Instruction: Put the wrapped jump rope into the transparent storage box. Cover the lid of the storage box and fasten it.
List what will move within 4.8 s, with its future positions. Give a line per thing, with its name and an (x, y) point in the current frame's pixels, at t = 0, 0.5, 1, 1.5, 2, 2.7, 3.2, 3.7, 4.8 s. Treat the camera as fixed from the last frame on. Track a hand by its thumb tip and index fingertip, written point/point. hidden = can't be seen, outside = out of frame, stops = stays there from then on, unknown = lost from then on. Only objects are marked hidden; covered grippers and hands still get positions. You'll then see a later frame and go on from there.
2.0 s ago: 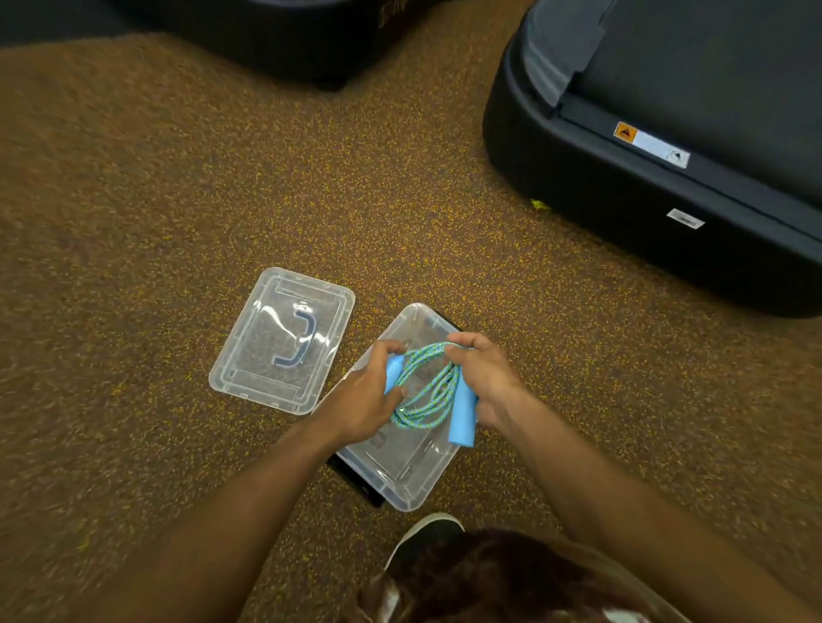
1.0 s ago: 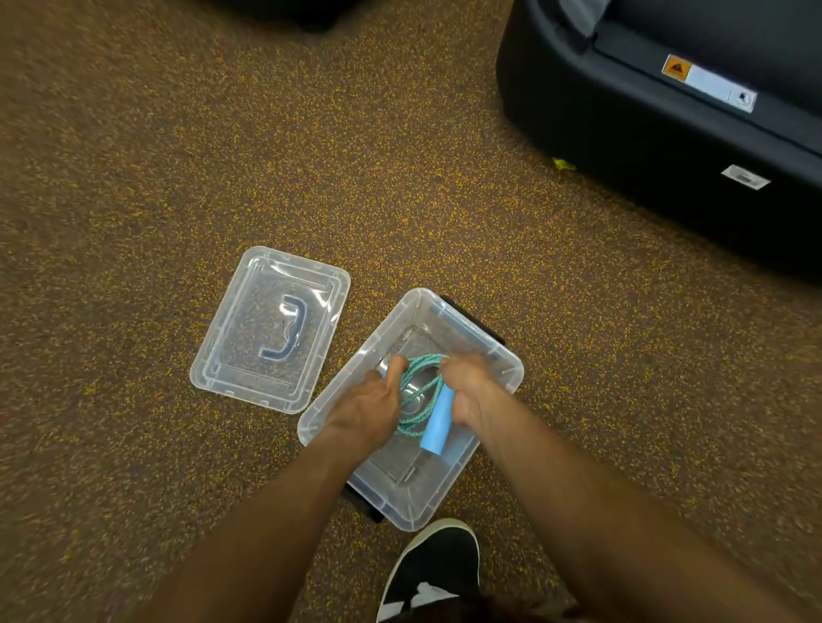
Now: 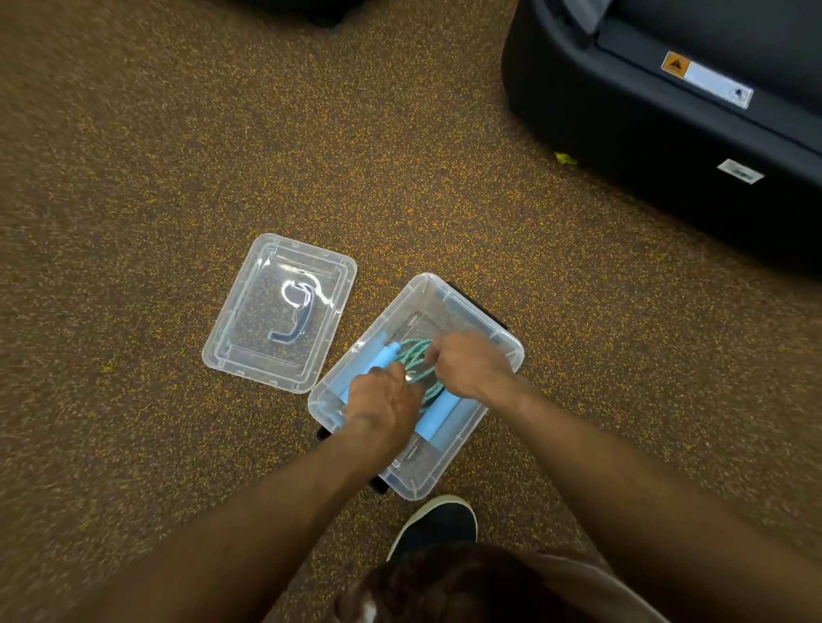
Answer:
clear plastic lid with dark handle: (280, 312) (280, 312) (280, 312) (280, 312) (280, 312) (280, 312) (280, 312) (280, 312) (297, 311)
left hand: (406, 394)/(419, 368) (394, 381)/(396, 363) (394, 388)/(392, 371) (397, 388)/(407, 358) (420, 378)/(408, 330) (349, 394)/(348, 355) (301, 336)/(300, 315) (274, 293)/(269, 281) (255, 254)/(262, 262)
right hand: (442, 356)/(434, 358) (442, 359)/(439, 352) (439, 362)/(437, 350) (430, 363)/(425, 356) (451, 389)/(456, 344) (457, 412)/(456, 380) (358, 342)/(361, 333) (333, 269)/(334, 269) (337, 246)/(346, 253)

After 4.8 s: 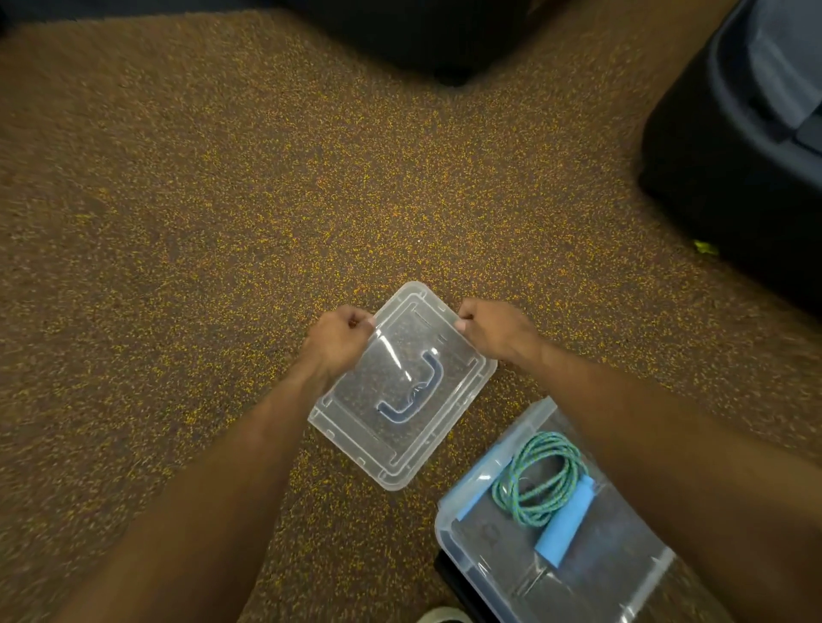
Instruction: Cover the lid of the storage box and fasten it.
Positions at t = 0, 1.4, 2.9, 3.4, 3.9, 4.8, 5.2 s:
clear plastic lid with dark handle: (403, 385) (566, 486) (569, 527) stops
left hand: (373, 319)/(377, 327) (691, 520)/(655, 489) (626, 593)/(627, 459) (630, 620)/(649, 497) (621, 615)/(656, 479) (616, 606)/(647, 474) (616, 603)/(647, 473)
right hand: (457, 318)/(462, 326) (651, 377)/(634, 375) (639, 428)/(633, 411) (644, 428)/(622, 397) (651, 421)/(638, 406) (665, 450)/(657, 416) (660, 448)/(654, 416)

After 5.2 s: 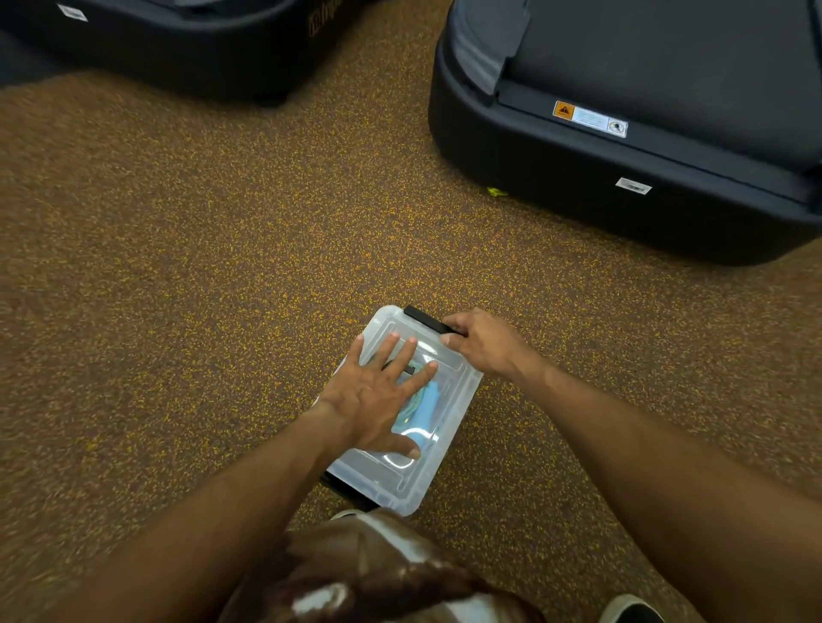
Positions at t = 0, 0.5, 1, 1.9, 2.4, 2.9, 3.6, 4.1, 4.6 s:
left hand: (424, 446)/(434, 357) (424, 446)/(435, 355) (424, 446)/(435, 356) (346, 433)/(330, 375) (317, 446)/(319, 447) (330, 466)/(289, 422) (336, 486)/(364, 430) (334, 486)/(376, 413) (335, 477)/(380, 405)
right hand: (440, 337)/(444, 319) (451, 343)/(444, 318) (451, 357)/(445, 322) (400, 468)/(379, 430) (377, 508)/(361, 462) (393, 494)/(357, 464) (412, 485)/(358, 464) (401, 481)/(354, 462) (396, 483)/(357, 462)

